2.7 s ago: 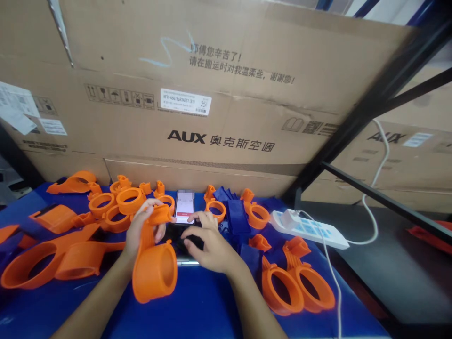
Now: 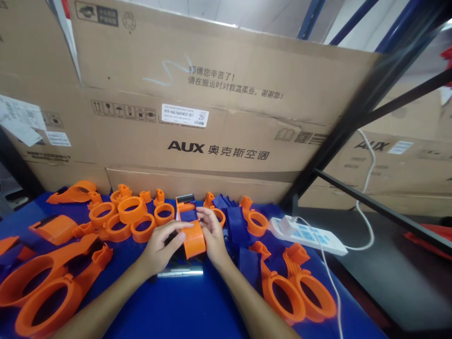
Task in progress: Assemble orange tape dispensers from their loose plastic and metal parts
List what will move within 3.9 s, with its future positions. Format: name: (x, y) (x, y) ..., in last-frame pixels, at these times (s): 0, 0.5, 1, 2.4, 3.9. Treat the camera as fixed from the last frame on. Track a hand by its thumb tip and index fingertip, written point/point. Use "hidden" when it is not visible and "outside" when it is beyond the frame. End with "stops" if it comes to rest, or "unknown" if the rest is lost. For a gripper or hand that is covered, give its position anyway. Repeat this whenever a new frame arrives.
orange tape dispenser body: (191, 235) (186, 248) (176, 266) hidden (169, 279)
blue plastic guard plate: (188, 216) (187, 227) (178, 241) hidden hidden
left hand: (183, 234)/(191, 228) (169, 223)/(169, 215) (177, 221)/(181, 220) unknown
right hand: (199, 225)/(198, 211) (192, 223)/(195, 220) (184, 233)/(181, 240) (247, 219)/(251, 207) (187, 243)/(185, 221)

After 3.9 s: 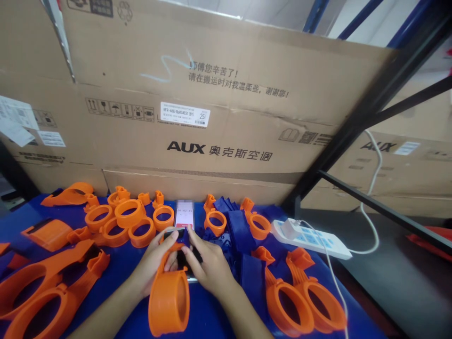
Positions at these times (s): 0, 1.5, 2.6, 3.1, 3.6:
orange tape dispenser body: (168, 290) (168, 293) (153, 278) (160, 295) (133, 276)
left hand: (178, 232)/(178, 238) (185, 239)/(184, 235) (159, 219)/(171, 225) (174, 234)/(178, 241) (145, 215)/(152, 221)
right hand: (186, 250)/(184, 226) (221, 233)/(218, 230) (187, 246)/(182, 238) (193, 238)/(194, 242) (186, 276)/(185, 278)

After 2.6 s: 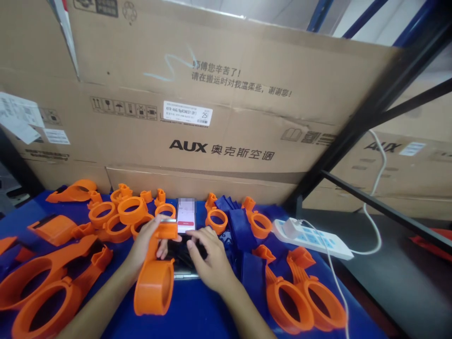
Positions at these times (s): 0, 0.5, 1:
orange tape dispenser body: (155, 273) (162, 289) (136, 271)
left hand: (161, 216)/(173, 222) (176, 231)/(180, 238) (148, 212)/(155, 218)
right hand: (189, 243)/(184, 235) (194, 235)/(195, 239) (187, 272)/(186, 274)

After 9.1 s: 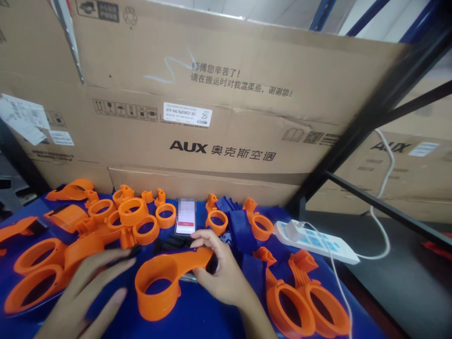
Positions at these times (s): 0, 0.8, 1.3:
orange tape dispenser body: (168, 278) (179, 260) (179, 270)
right hand: (200, 266)/(193, 238) (198, 235)/(201, 219) (191, 237)/(189, 240)

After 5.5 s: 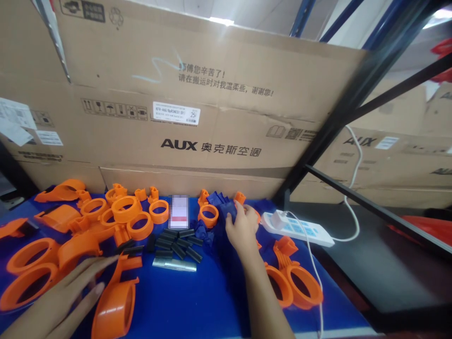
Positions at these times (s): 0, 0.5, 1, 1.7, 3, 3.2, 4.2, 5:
orange tape dispenser body: (117, 298) (121, 293) (144, 272) (174, 247) (165, 259) (163, 260) (171, 268) (165, 264)
right hand: (231, 213)/(235, 201) (222, 223)/(216, 219) (172, 242)/(173, 217) (184, 219)/(185, 205) (180, 228)/(177, 210) (181, 229)/(176, 212) (185, 230)/(182, 211) (216, 216)/(213, 217)

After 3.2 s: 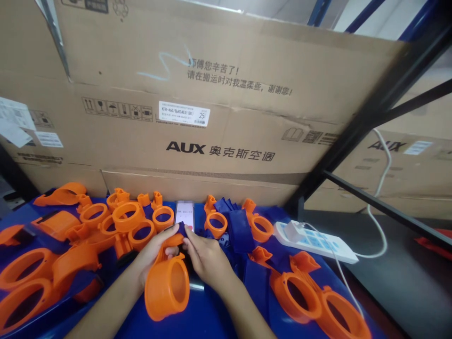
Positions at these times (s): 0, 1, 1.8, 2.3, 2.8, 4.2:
orange tape dispenser body: (167, 278) (176, 289) (169, 283) (173, 288) (142, 273) (138, 263)
left hand: (179, 224)/(174, 240) (186, 230)/(186, 235) (183, 228)/(182, 229) (187, 231)/(186, 233) (163, 219)/(169, 216) (149, 215)/(156, 212)
right hand: (187, 242)/(182, 222) (191, 244)/(188, 222) (226, 227)/(222, 228) (200, 239)/(195, 226) (205, 233)/(205, 231) (198, 257)/(199, 259)

